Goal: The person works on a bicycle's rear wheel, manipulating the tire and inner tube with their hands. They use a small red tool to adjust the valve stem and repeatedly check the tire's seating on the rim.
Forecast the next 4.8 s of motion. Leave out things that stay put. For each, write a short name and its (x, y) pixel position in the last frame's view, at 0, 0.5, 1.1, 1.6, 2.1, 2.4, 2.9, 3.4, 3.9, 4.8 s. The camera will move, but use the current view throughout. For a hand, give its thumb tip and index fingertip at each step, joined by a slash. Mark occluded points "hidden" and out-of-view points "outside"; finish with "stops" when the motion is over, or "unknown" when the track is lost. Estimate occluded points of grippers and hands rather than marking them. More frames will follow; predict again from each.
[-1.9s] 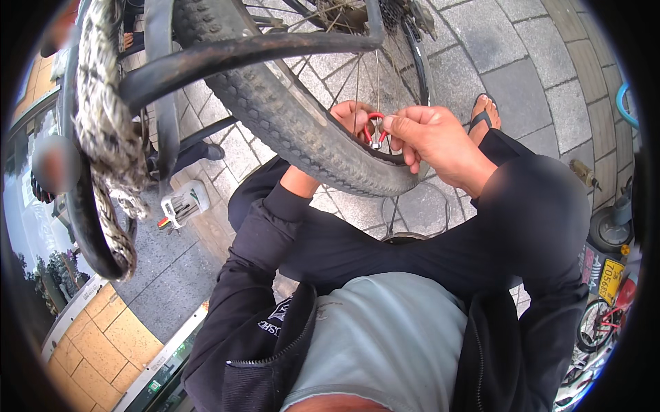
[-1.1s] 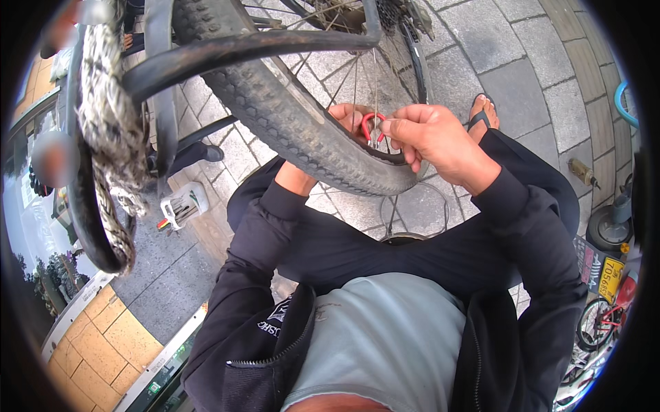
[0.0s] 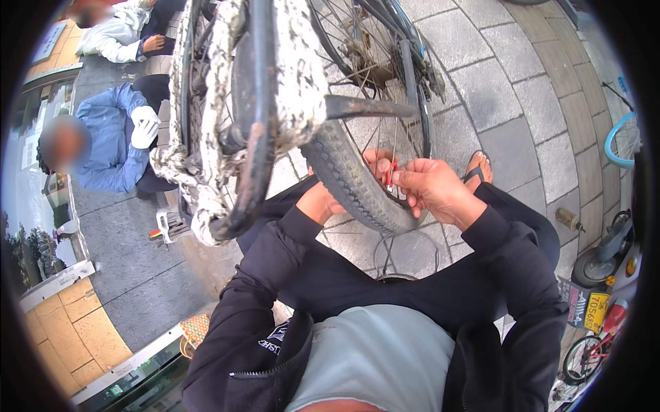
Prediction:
left hand: (383, 158)/(391, 166) (398, 162)/(392, 165) (393, 164)/(392, 165) (403, 157)/(406, 157) (376, 169)/(392, 165) (406, 158)/(402, 165) (394, 168)/(399, 171) (413, 165)/(411, 164) (399, 166)/(407, 165) (410, 163)/(410, 170)
right hand: (395, 177)/(400, 187) (400, 179)/(402, 192) (401, 181)/(401, 185) (404, 174)/(402, 171) (398, 175)/(389, 166) (406, 172)/(399, 169) (416, 164)/(412, 168) (419, 165)/(420, 173) (413, 166)/(407, 167) (412, 171)/(413, 174)

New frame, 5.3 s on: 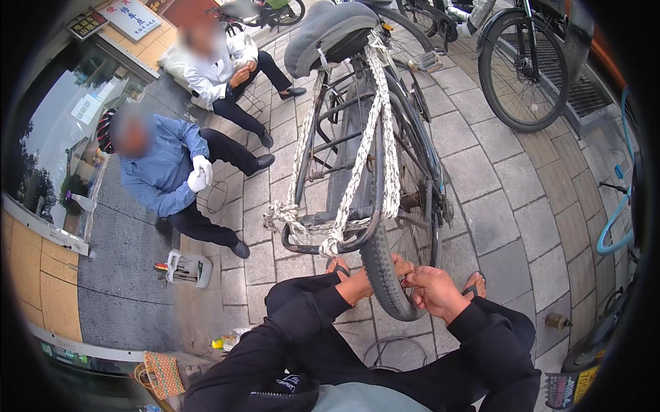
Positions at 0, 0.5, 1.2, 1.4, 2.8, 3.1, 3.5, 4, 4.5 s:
red spoke wrench: (403, 280) (407, 269) (413, 267) (410, 266) (405, 270) (406, 278) (407, 276) (408, 273) (408, 270)
left hand: (412, 264)/(408, 272) (400, 264)/(409, 262) (399, 264)/(412, 262) (406, 259)/(407, 262) (398, 268)/(410, 264) (407, 271)/(406, 268) (410, 266)/(402, 274) (408, 272)/(404, 274) (402, 271)/(412, 266)
right hand: (412, 275)/(410, 279) (412, 273)/(413, 275) (416, 270)/(419, 267) (413, 273)/(414, 272) (410, 276)/(409, 283) (410, 280)/(410, 287) (409, 276)/(408, 286) (411, 276)/(414, 286) (411, 277)/(414, 287)

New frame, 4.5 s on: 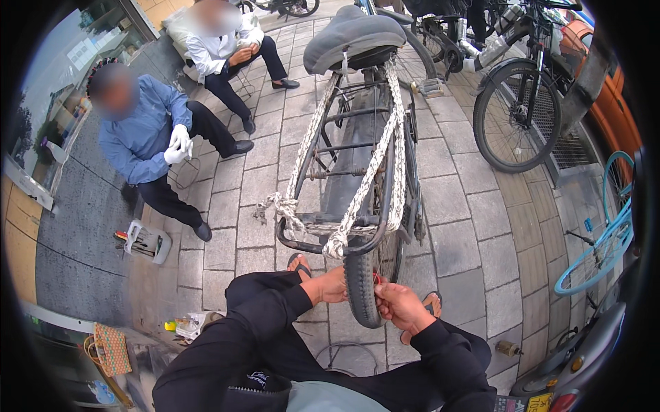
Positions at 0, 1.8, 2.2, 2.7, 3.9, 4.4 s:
left hand: (370, 280)/(380, 277) (369, 281)/(382, 277) (383, 280)/(373, 283) (386, 277)/(371, 288) (387, 270)/(381, 278) (385, 271)/(382, 279)

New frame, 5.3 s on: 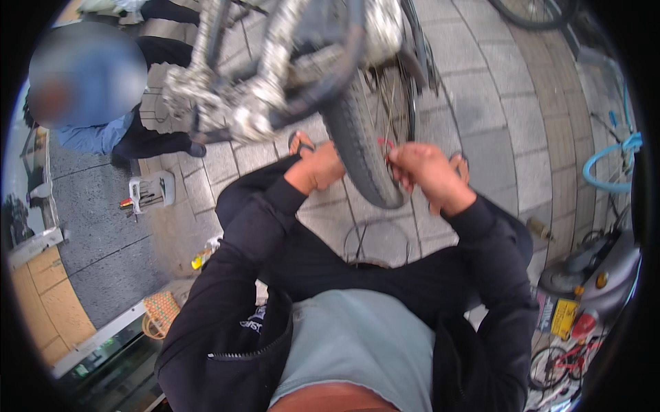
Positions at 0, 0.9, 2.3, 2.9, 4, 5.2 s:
red spoke wrench: (387, 148) (374, 154) (377, 159) (379, 153) hidden hidden
left hand: (370, 165)/(373, 156) (367, 146)/(382, 135) (396, 145)/(375, 161) (366, 147)/(388, 142) (398, 145)/(392, 153) (381, 144)/(400, 144)
right hand: (394, 153)/(393, 169) (386, 161)/(386, 181) (386, 158)/(389, 175) (388, 161)/(396, 177) (400, 160)/(402, 169) (401, 156)/(401, 165)

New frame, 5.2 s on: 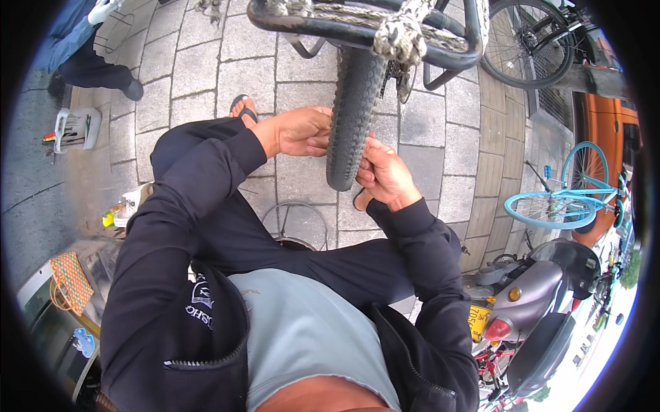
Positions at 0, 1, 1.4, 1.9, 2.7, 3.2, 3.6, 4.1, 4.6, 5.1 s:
left hand: (349, 125)/(363, 131) (368, 124)/(352, 131) (367, 126)/(353, 134) (372, 127)/(361, 134) (364, 120)/(355, 131) (365, 130)/(346, 132) (355, 132)/(340, 131) (336, 118)/(352, 128) (331, 111)/(346, 125) (357, 130)/(349, 134)
right hand: (362, 142)/(360, 150) (373, 347)/(374, 342) (331, 373)/(331, 372) (334, 373)/(334, 371) (336, 360)/(336, 359) (508, 252)/(513, 247) (349, 141)/(346, 157) (344, 144)/(346, 160) (343, 143)/(348, 161) (350, 149)/(348, 164)

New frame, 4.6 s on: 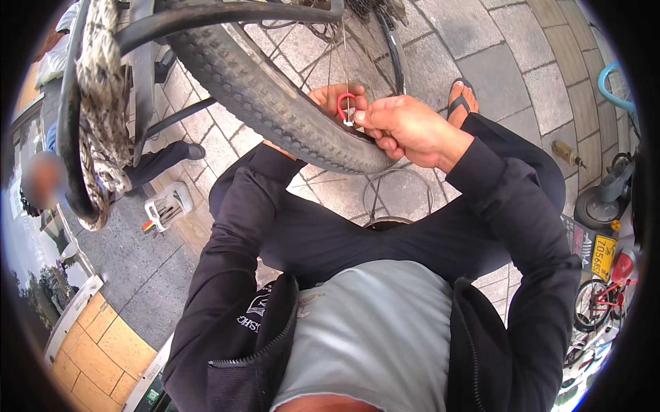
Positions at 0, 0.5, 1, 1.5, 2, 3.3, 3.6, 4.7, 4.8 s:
left hand: (321, 94)/(359, 90) (361, 95)/(364, 99) (363, 100)/(358, 107) (356, 100)/(356, 103) (354, 95)/(345, 104) (322, 95)/(359, 82) (347, 85)/(360, 98) (369, 94)/(349, 112) (370, 95)/(349, 113)

